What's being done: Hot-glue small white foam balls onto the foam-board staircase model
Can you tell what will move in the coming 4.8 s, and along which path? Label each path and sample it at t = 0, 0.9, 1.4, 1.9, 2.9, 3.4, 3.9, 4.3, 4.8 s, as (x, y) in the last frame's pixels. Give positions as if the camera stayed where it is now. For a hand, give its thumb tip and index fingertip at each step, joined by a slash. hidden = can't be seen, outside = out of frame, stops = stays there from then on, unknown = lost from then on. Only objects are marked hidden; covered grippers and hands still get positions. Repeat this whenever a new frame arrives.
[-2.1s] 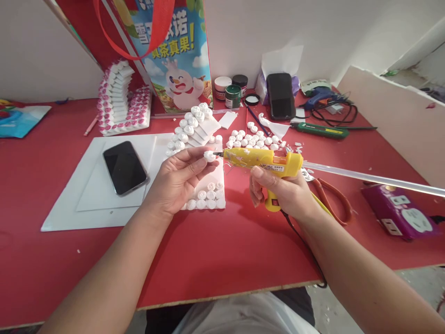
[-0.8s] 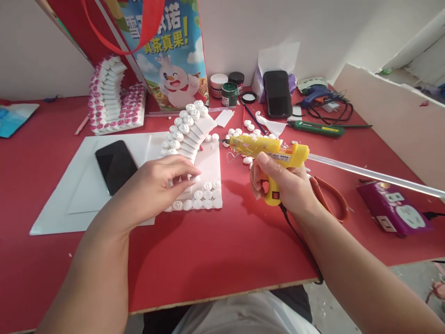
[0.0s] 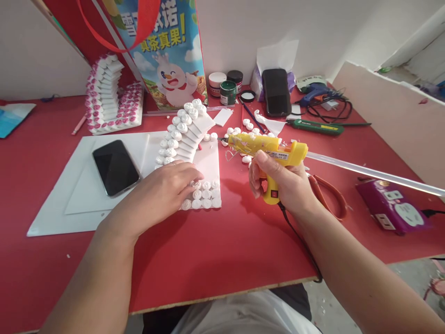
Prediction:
yellow hot glue gun: (272, 151) (272, 152) (272, 152) (271, 152) (271, 152) (271, 152) (270, 153) (271, 152) (323, 124)
left hand: (194, 185)/(200, 188) (196, 184)/(199, 193) (196, 185)/(198, 189) (195, 184)/(202, 191) (192, 181)/(195, 184) (195, 186)/(191, 193) (192, 180)/(198, 185) (191, 182)/(198, 185) (207, 165)/(223, 167)
right hand: (252, 151)/(261, 180) (254, 150)/(260, 179) (253, 149)/(260, 179) (252, 151)/(260, 179) (251, 152)/(255, 175) (252, 151)/(258, 177) (252, 150)/(259, 179) (253, 150)/(260, 179) (310, 117)/(294, 131)

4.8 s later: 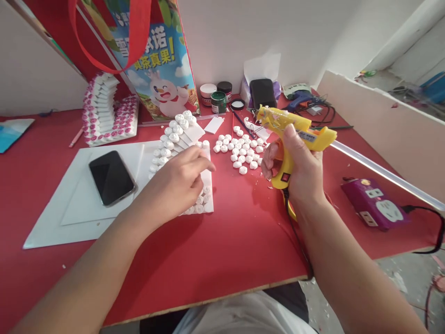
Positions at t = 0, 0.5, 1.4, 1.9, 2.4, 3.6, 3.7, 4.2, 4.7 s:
yellow hot glue gun: (295, 131) (296, 132) (270, 143) (268, 145) (260, 152) (246, 167) stops
small white foam ball: hidden (242, 170) (189, 163) (186, 166) (194, 164) stops
left hand: (197, 172)/(213, 172) (235, 168)/(240, 173) (186, 164)/(194, 158) (190, 173)/(190, 161) (200, 169)/(193, 152) (200, 171)/(191, 164) (200, 171)/(192, 164) (199, 169)/(192, 164) (197, 169)/(192, 163)
right hand: (283, 125)/(273, 138) (281, 125)/(273, 148) (256, 138)/(258, 167) (253, 140)/(255, 160) (244, 153)/(248, 178) (228, 171)/(236, 192) (228, 170)/(236, 192) (227, 171)/(238, 188) (228, 170)/(242, 192)

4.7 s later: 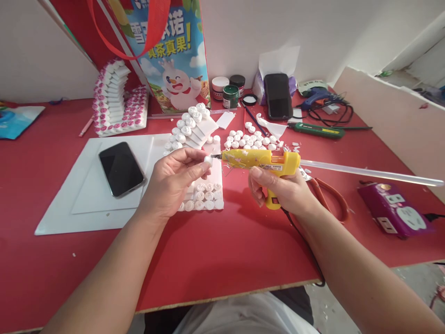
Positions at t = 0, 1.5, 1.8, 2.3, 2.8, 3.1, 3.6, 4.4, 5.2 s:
yellow hot glue gun: (268, 164) (277, 154) (277, 154) (277, 155) (269, 168) stops
small white foam ball: (208, 161) (205, 163) (206, 163) (212, 168) (199, 154) (204, 156) stops
left hand: (213, 164)/(207, 158) (207, 162)/(203, 157) (209, 163)/(204, 158) (217, 172)/(210, 151) (203, 153)/(199, 150) (208, 157)/(203, 151) stops
right hand: (248, 168)/(259, 191) (259, 155)/(267, 184) (258, 153)/(267, 183) (260, 155)/(265, 183) (254, 171)/(254, 191) (251, 168)/(256, 188) (248, 170)/(256, 190) (247, 170)/(261, 192) (242, 174)/(257, 193)

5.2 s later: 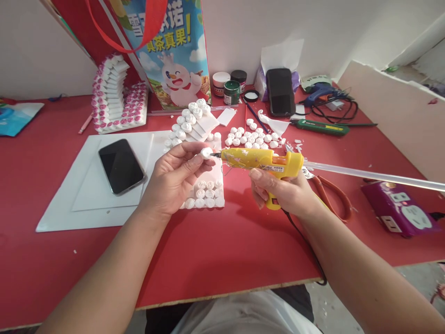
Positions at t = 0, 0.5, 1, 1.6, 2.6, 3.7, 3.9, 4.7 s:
yellow hot glue gun: (270, 164) (271, 163) (280, 151) (291, 145) (291, 144) (291, 144) (300, 139) (306, 137)
small white foam ball: (207, 153) (207, 154) (210, 160) (219, 175) stops
left hand: (210, 155)/(206, 147) (210, 156)/(206, 148) (215, 162)/(210, 155) (217, 174)/(229, 170) (218, 175)/(235, 172) (221, 173)/(220, 180) (214, 166)/(219, 170) (220, 174)/(219, 181)
right hand: (244, 172)/(258, 191) (245, 168)/(241, 180) (264, 149)/(270, 181) (273, 138)/(278, 174) (272, 139)/(277, 174) (275, 137)/(276, 173) (286, 131)/(283, 165) (289, 129)/(289, 163)

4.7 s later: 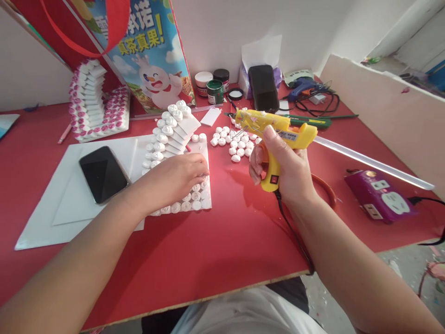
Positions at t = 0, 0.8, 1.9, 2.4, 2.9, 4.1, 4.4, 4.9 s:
yellow hot glue gun: (278, 133) (292, 125) (290, 125) (259, 143) (248, 158) (245, 161) stops
small white foam ball: hidden hidden (213, 153) (184, 157) stops
left hand: (206, 175)/(206, 181) (193, 160)/(205, 167) (216, 154)/(215, 151) (185, 159)/(185, 144) (188, 159)/(186, 147) (191, 160)/(187, 150) stops
right hand: (261, 125)/(266, 160) (277, 118)/(270, 137) (277, 118)/(271, 150) (243, 141)/(247, 171) (230, 161)/(231, 181) (219, 167)/(237, 187) stops

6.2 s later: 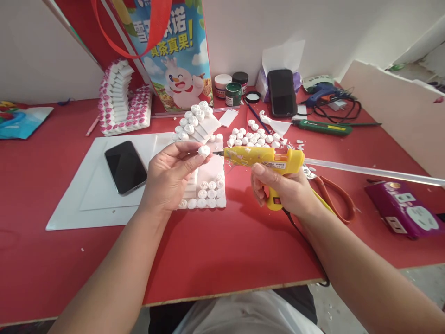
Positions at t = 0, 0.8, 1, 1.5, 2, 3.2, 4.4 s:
yellow hot glue gun: (271, 162) (291, 149) (292, 148) (293, 148) (294, 147) (292, 148) (305, 140)
small white foam ball: (204, 150) (218, 176) stops
left hand: (208, 155)/(200, 147) (205, 174)/(221, 168) (204, 175)/(221, 170) (205, 174)/(221, 173) (210, 173)/(211, 177) (209, 175)/(209, 184) unknown
right hand: (248, 166)/(261, 190) (274, 146)/(272, 177) (273, 147)/(273, 176) (275, 145)/(275, 176) (275, 144)/(275, 176) (273, 145)/(277, 174) (286, 137)/(280, 159)

